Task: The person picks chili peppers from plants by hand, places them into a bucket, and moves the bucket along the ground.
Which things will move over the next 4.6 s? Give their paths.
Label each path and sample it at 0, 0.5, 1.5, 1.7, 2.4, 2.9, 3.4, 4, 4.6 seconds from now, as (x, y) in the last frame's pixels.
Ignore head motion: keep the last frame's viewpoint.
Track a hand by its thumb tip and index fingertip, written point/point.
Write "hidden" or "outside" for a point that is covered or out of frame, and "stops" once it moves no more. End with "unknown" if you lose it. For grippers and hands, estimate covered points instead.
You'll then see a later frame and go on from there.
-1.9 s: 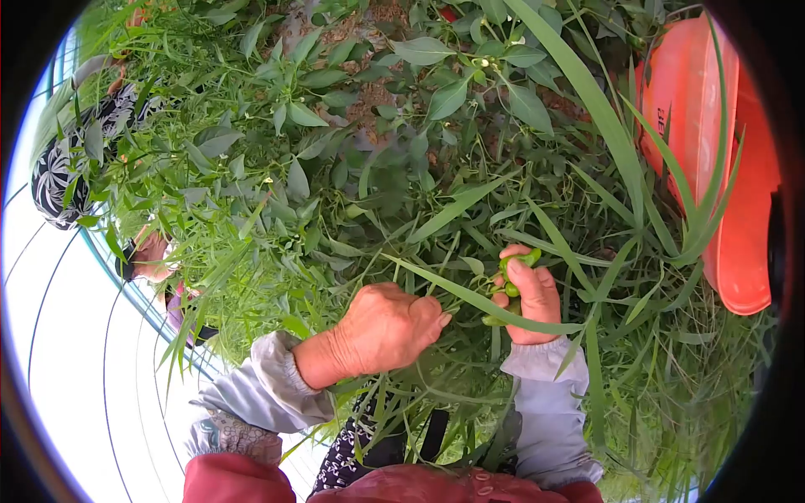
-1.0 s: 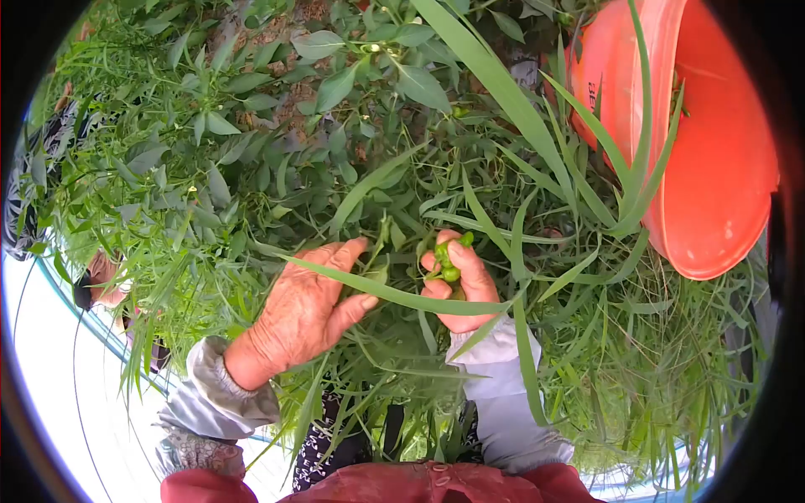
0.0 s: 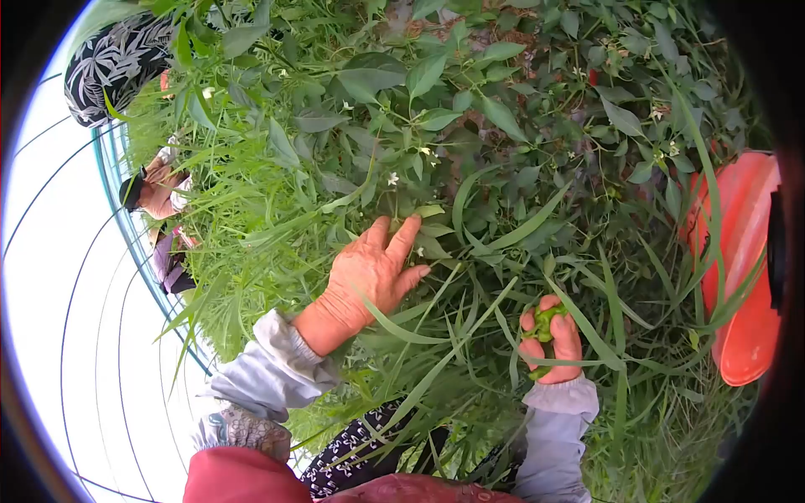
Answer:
handful of green chili peppers: (545, 326) (522, 337) (448, 379) (444, 384) (478, 442) (765, 305) hidden hidden hidden
left hand: (416, 265)/(412, 215) (332, 224)/(331, 212) (338, 157)/(345, 152) (315, 170)/(316, 163) (250, 298)/(270, 295) (603, 248)/(611, 216) (394, 289)/(416, 277) (382, 319)/(405, 312) (366, 343)/(390, 328)
right hand: (560, 316)/(548, 303) (533, 329)/(525, 314) (453, 370)/(456, 363) (452, 370)/(456, 365) (514, 444)/(492, 415) unknown

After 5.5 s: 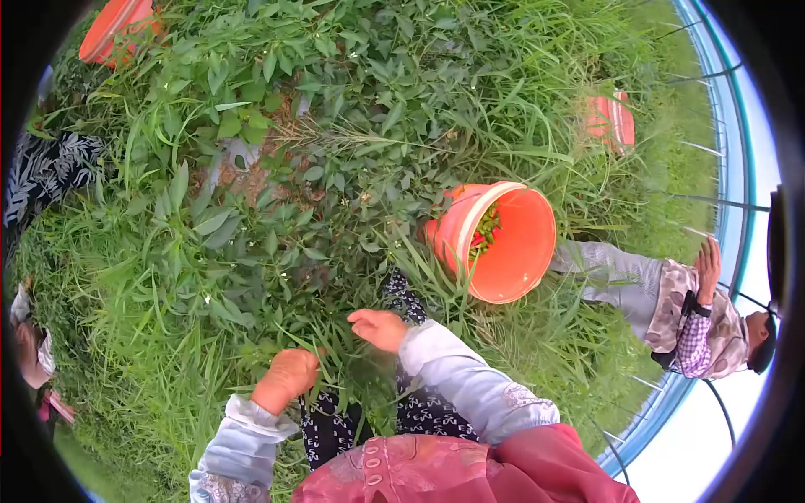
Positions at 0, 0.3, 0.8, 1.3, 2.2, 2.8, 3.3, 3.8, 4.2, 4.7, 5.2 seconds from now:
left hand: (311, 365)/(315, 356) (397, 177)/(395, 167) (394, 203)/(388, 179) (341, 276)/(348, 269) (338, 295)/(348, 277) (336, 302)/(344, 289) (347, 332)/(354, 320) (359, 346)/(369, 328) (309, 284)/(312, 278) (315, 216)/(316, 217) (317, 229)/(315, 225)
right hand: (358, 331)/(353, 320) (397, 311)/(390, 301) (414, 299)/(406, 290) (423, 292)/(415, 283) (355, 295)/(355, 280) (367, 307)/(362, 302) (367, 231)/(361, 219) (354, 296)/(345, 292) (367, 305)/(357, 300) (357, 315)/(350, 306) (353, 318)/(347, 311)

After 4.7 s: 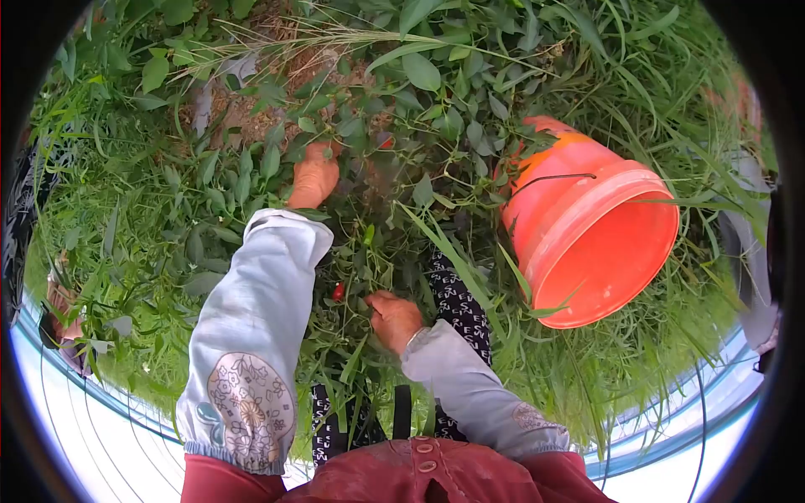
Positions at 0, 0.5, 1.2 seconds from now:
left hand: (330, 154)/(332, 154) (339, 166)/(338, 158) (326, 171)/(332, 172)

